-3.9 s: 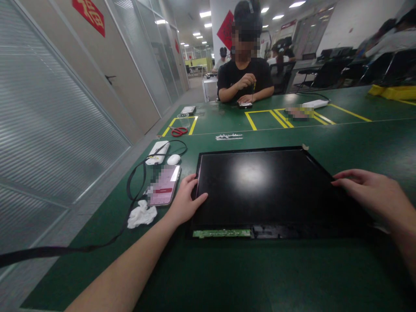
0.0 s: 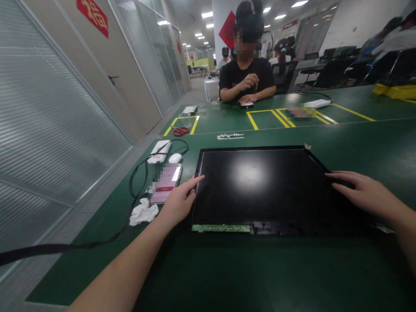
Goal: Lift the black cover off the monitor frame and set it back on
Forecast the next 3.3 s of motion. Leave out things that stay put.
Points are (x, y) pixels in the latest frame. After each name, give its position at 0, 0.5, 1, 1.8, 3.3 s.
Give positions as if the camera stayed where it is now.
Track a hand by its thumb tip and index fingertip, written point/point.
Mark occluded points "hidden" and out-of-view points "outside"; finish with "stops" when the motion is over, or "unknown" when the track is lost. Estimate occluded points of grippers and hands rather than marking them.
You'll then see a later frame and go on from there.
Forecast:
black flat cover panel: (264, 183) (263, 179) (262, 179) (262, 179) (264, 174)
left hand: (194, 191)/(203, 177) (197, 188)/(196, 175) (202, 182)/(196, 174) (201, 182)/(206, 172) (204, 187)/(203, 166)

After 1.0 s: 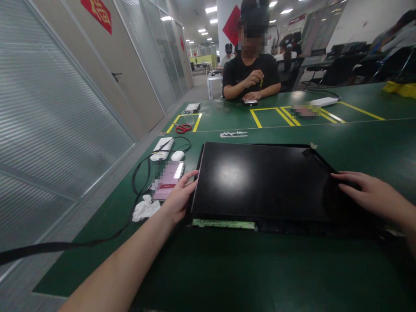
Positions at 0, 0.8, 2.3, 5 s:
left hand: (205, 180)/(199, 172) (204, 180)/(209, 170) (207, 185)/(206, 163) (225, 240)/(237, 199)
right hand: (339, 184)/(331, 177) (337, 183)/(330, 178) (340, 176)/(338, 175) unknown

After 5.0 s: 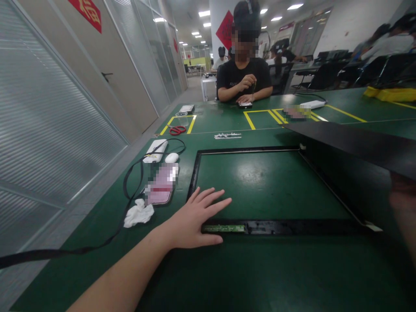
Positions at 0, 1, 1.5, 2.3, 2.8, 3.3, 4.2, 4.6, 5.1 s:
black flat cover panel: hidden hidden hidden (363, 155) (354, 149) (344, 143) (277, 165) (252, 166) (246, 172)
left hand: (221, 243)/(232, 200) (219, 240)/(229, 199) (220, 240)/(228, 200) (219, 238)/(226, 199) (218, 240)/(226, 200) (211, 204)/(213, 182) (185, 180)/(192, 163) (177, 176)/(185, 163) (179, 177)/(185, 162)

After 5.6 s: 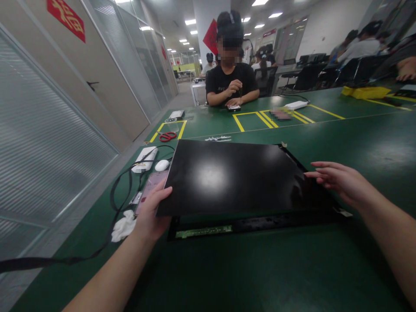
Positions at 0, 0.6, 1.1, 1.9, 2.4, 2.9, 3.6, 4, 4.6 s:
left hand: (175, 187)/(179, 172) (181, 189)/(184, 174) (184, 190)/(186, 174) (187, 193)/(190, 180) (184, 192)/(187, 177) (184, 194)/(186, 178) (186, 195)/(187, 180) (185, 195)/(184, 176) (184, 193)/(184, 175)
right hand: (316, 172)/(313, 166) (316, 171)/(315, 167) (314, 172)/(313, 168) (312, 172)/(310, 170) (311, 176)/(307, 174) (309, 179)/(305, 177) stops

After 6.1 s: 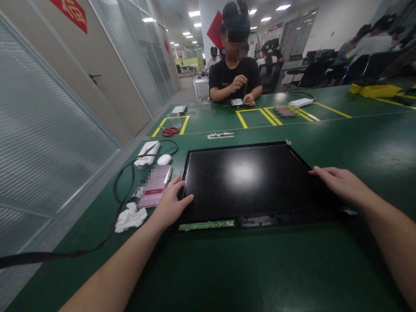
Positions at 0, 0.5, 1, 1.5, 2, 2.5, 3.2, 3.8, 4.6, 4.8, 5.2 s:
left hand: (193, 195)/(190, 184) (192, 193)/(189, 179) (190, 195)/(192, 184) (185, 197)/(194, 189) (199, 216)/(198, 189) (192, 240)/(199, 188) (192, 237)/(199, 190) (189, 193)/(191, 184) (190, 193)/(185, 178) (188, 197)/(186, 180) (180, 194)/(185, 175)
right hand: (313, 168)/(310, 176) (311, 171)/(310, 176) (312, 176)/(308, 176) (318, 181)/(309, 175) (317, 180)/(309, 174) (317, 180)/(309, 174) (318, 179)/(309, 174) (316, 179)/(310, 175) (329, 159)/(312, 163) (354, 151)/(323, 153) (357, 151)/(325, 150)

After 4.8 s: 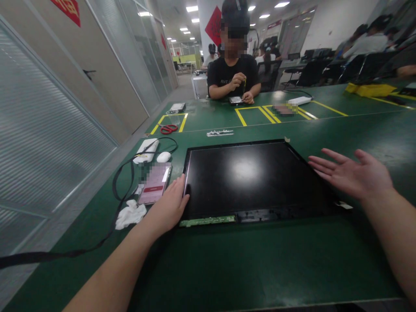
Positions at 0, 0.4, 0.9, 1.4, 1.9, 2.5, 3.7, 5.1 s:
black flat cover panel: (248, 177) (248, 175) (248, 173) (247, 171) (247, 170) (248, 166) (247, 163) (261, 157)
left hand: (188, 194)/(186, 177) (180, 191)/(184, 172) (184, 183)/(181, 172) (188, 184)/(177, 170) (188, 179)/(184, 169) (189, 184)/(190, 162) (189, 188)/(185, 158) (177, 177)/(187, 166)
right hand: (350, 148)/(320, 150) (352, 148)/(322, 147) (373, 148)/(322, 143) (378, 145)/(321, 143) (375, 144)/(322, 142) (371, 143)/(319, 143) (365, 146)/(318, 148) (361, 162)/(349, 152)

